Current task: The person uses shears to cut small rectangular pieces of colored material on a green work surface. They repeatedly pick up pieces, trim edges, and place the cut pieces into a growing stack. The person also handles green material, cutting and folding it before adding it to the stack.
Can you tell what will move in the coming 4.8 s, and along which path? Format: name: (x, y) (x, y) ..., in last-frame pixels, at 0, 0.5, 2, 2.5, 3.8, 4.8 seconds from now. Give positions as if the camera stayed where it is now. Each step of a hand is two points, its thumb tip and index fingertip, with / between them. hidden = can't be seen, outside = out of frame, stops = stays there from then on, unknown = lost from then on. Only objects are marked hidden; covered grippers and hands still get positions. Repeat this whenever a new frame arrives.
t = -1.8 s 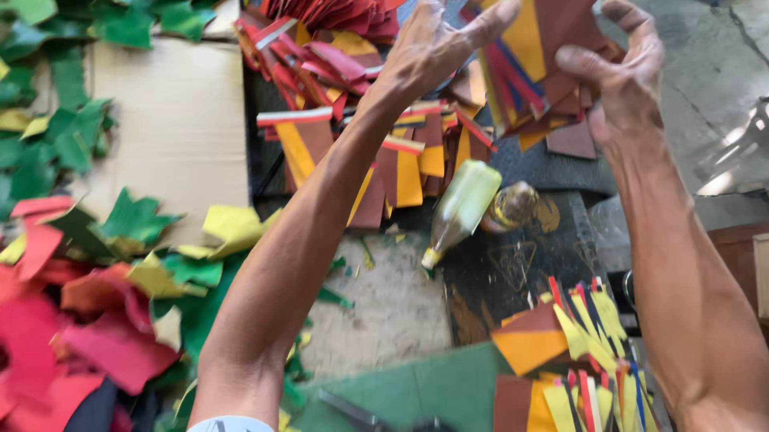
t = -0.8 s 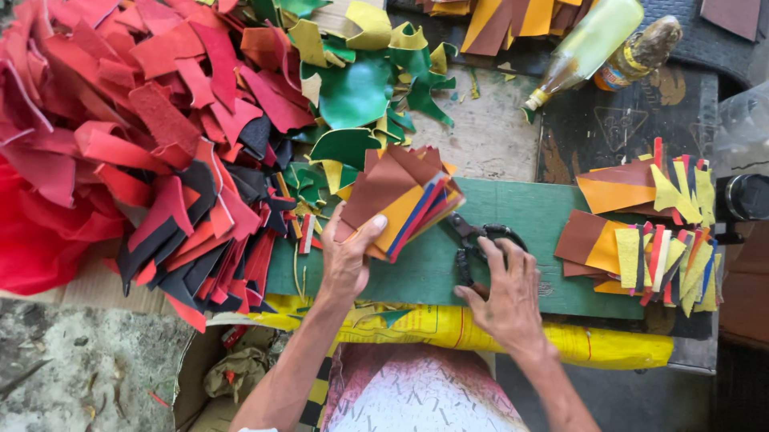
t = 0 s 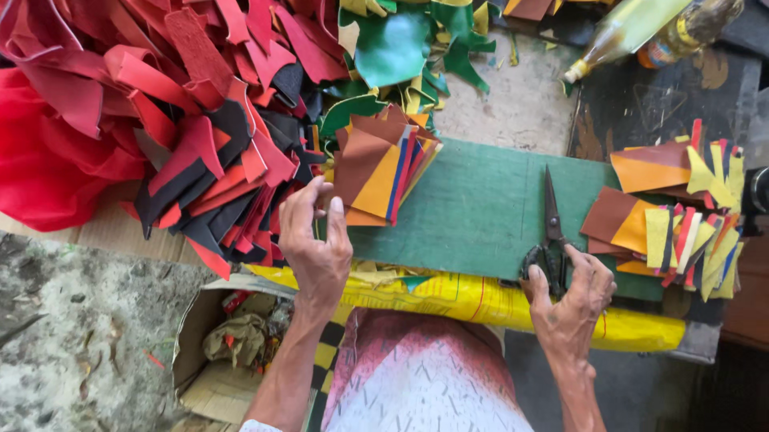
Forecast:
stack of brown and orange patchwork pieces: (380, 168) (380, 168) (393, 172) (361, 141) stops
brown and orange patchwork piece with blue and red stripes: hidden hidden (512, 226) (463, 231) (457, 214) (448, 217)
left hand: (342, 203)/(325, 180) (370, 182)/(354, 156) (369, 185)/(359, 150) (459, 220)/(464, 203) (418, 181)/(423, 169) (435, 194)/(427, 181)
right hand: (533, 275)/(566, 252) (523, 264)/(543, 245) (533, 203)/(537, 186) (478, 262)/(493, 231) (503, 243)/(504, 218) (458, 249)/(454, 216)

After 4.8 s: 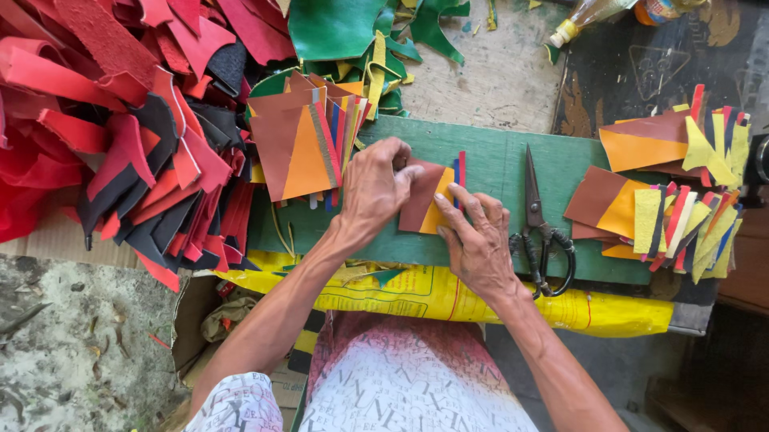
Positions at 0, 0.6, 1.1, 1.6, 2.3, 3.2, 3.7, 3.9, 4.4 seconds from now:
brown and orange patchwork piece with blue and red stripes: (431, 198) (429, 192) (432, 194) (433, 197) (441, 167) stops
black shears: (536, 220) (536, 220) (536, 220) (536, 220) (536, 220) (478, 277) (470, 271) stops
left hand: (415, 174)/(406, 159) (406, 159)/(402, 144) (416, 177)/(414, 165) (418, 192)/(417, 164) (445, 175)/(451, 162) (446, 187)/(446, 163) (449, 188)/(449, 169) (446, 188)/(449, 169) (442, 189)/(446, 168)
right hand: (443, 231)/(437, 197) (468, 219)/(461, 195) (449, 222)/(450, 179) (445, 188)/(471, 159) (518, 251)/(548, 223) (459, 303)/(460, 299) (448, 281)/(449, 283) stops

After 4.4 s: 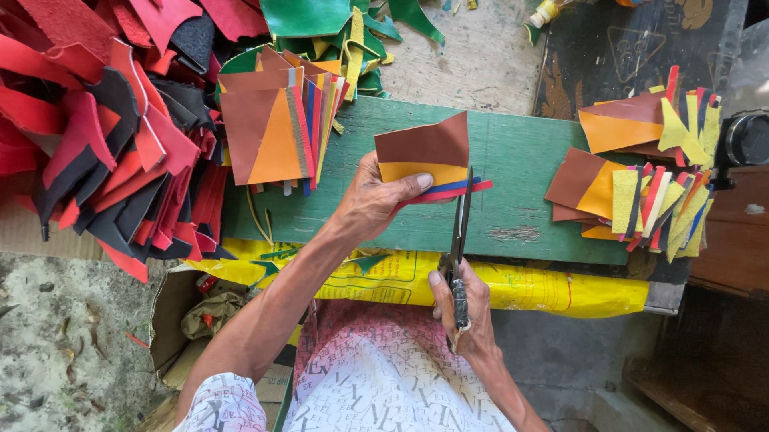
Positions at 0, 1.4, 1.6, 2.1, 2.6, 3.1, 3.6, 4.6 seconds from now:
brown and orange patchwork piece with blue and red stripes: (423, 157) (423, 159) (423, 160) (415, 164) (411, 195) (419, 197) (417, 184) (424, 177)
black shears: (455, 263) (454, 262) (455, 262) (491, 255) (513, 206) (514, 199) stops
left hand: (427, 181)/(431, 158) (428, 182)/(431, 159) (428, 183)/(430, 160) (416, 176)/(421, 157) (400, 198)/(406, 173) (405, 193)/(402, 172) (400, 160)/(404, 145) (354, 150)/(355, 111)
right hand: (433, 273)/(435, 276) (434, 269)/(434, 275) (435, 270)/(434, 277) (464, 262)/(481, 276) (504, 247)/(541, 220) (437, 241)/(436, 204) (448, 225)/(443, 192) (415, 213)/(417, 172)

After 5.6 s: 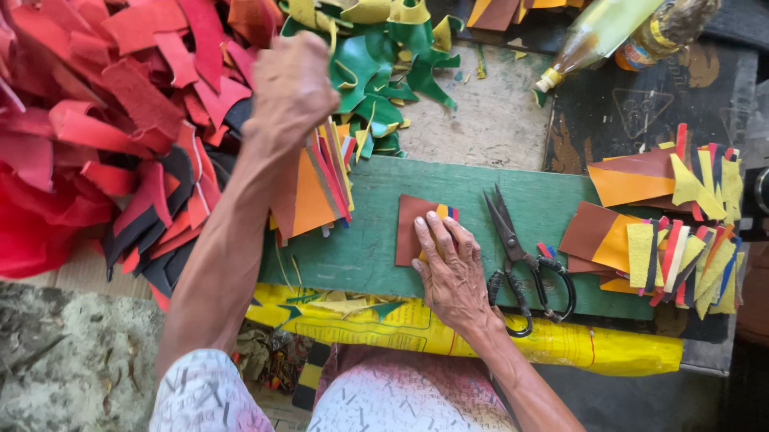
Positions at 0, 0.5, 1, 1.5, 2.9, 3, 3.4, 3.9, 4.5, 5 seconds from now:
narrow green strip with yellow backing: (403, 125) (437, 184) (434, 191) (432, 192) (444, 200) (443, 194) (443, 189) (426, 105) stops
left hand: (322, 79)/(317, 73) (424, 175)/(431, 167) (420, 183)/(424, 174) (416, 181)/(425, 175) (427, 186)/(430, 181) (427, 184)/(428, 179) (434, 178)/(441, 175) outside (336, 26)/(349, 20) outside

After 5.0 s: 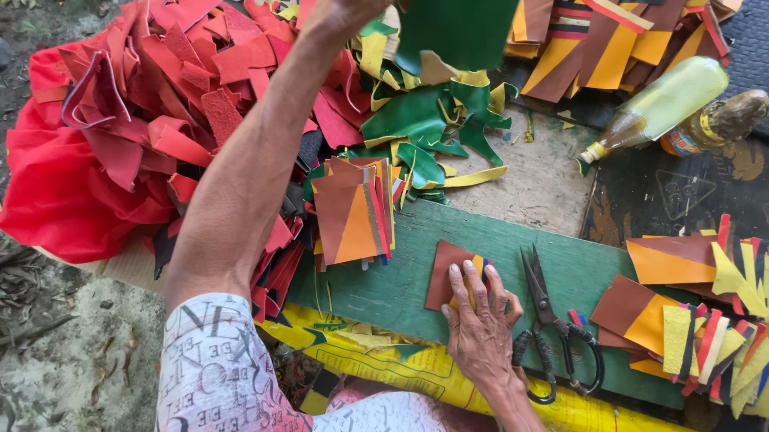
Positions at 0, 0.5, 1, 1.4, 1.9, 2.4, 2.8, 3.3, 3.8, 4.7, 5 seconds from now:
large green leather scrap: (457, 29) (490, 141) stops
small rectangular green leather piece: hidden hidden (384, 5) (468, 84) (510, 227) (490, 254) (484, 254) stops
left hand: (411, 11)/(407, 12) (386, 24)/(360, 15) outside (462, 111)/(460, 41) (497, 212)/(493, 192) (463, 249)/(502, 244) (461, 246)/(496, 244) (468, 240)/(495, 246) stops
right hand: (446, 307)/(455, 271) (449, 309)/(456, 271) (448, 313)/(455, 275) (454, 316)/(464, 276) (525, 252)/(529, 233) (522, 259)/(540, 243) (477, 323)/(481, 295) (461, 322)/(466, 286) (461, 320)/(463, 283) stops

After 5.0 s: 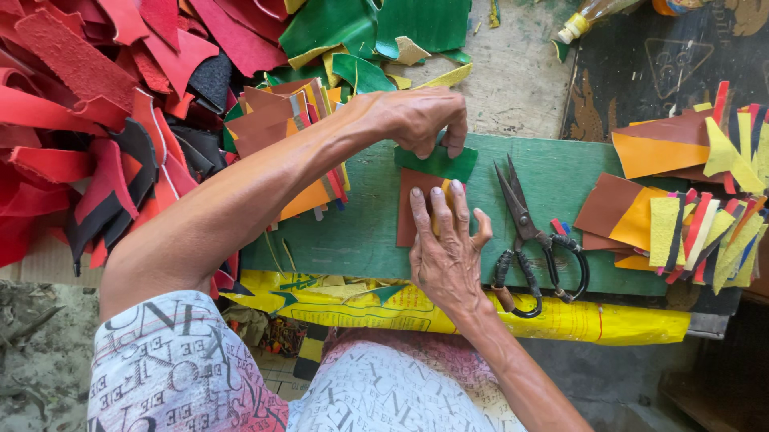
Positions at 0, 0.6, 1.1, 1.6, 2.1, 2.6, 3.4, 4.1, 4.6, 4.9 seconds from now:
small rectangular green leather piece: (436, 162) (436, 163) (436, 163) (436, 164) (439, 167) (432, 160) (419, 160) stops
left hand: (419, 149)/(449, 152) (419, 151)/(449, 153) (419, 147)/(449, 153) (420, 147)/(448, 154) (424, 143)/(432, 140) (397, 232)/(405, 187) (395, 228)/(407, 180) (413, 232)/(412, 192) (414, 237)/(437, 190) (417, 239)/(439, 189)
right hand: (422, 240)/(416, 193) (420, 241)/(419, 186) (419, 243)/(417, 188) (419, 238)/(416, 186) (421, 237)/(416, 185) (417, 231)/(416, 186) (458, 175)/(420, 168) (450, 176)/(418, 162) (451, 173)/(418, 142) (450, 176)/(418, 147)

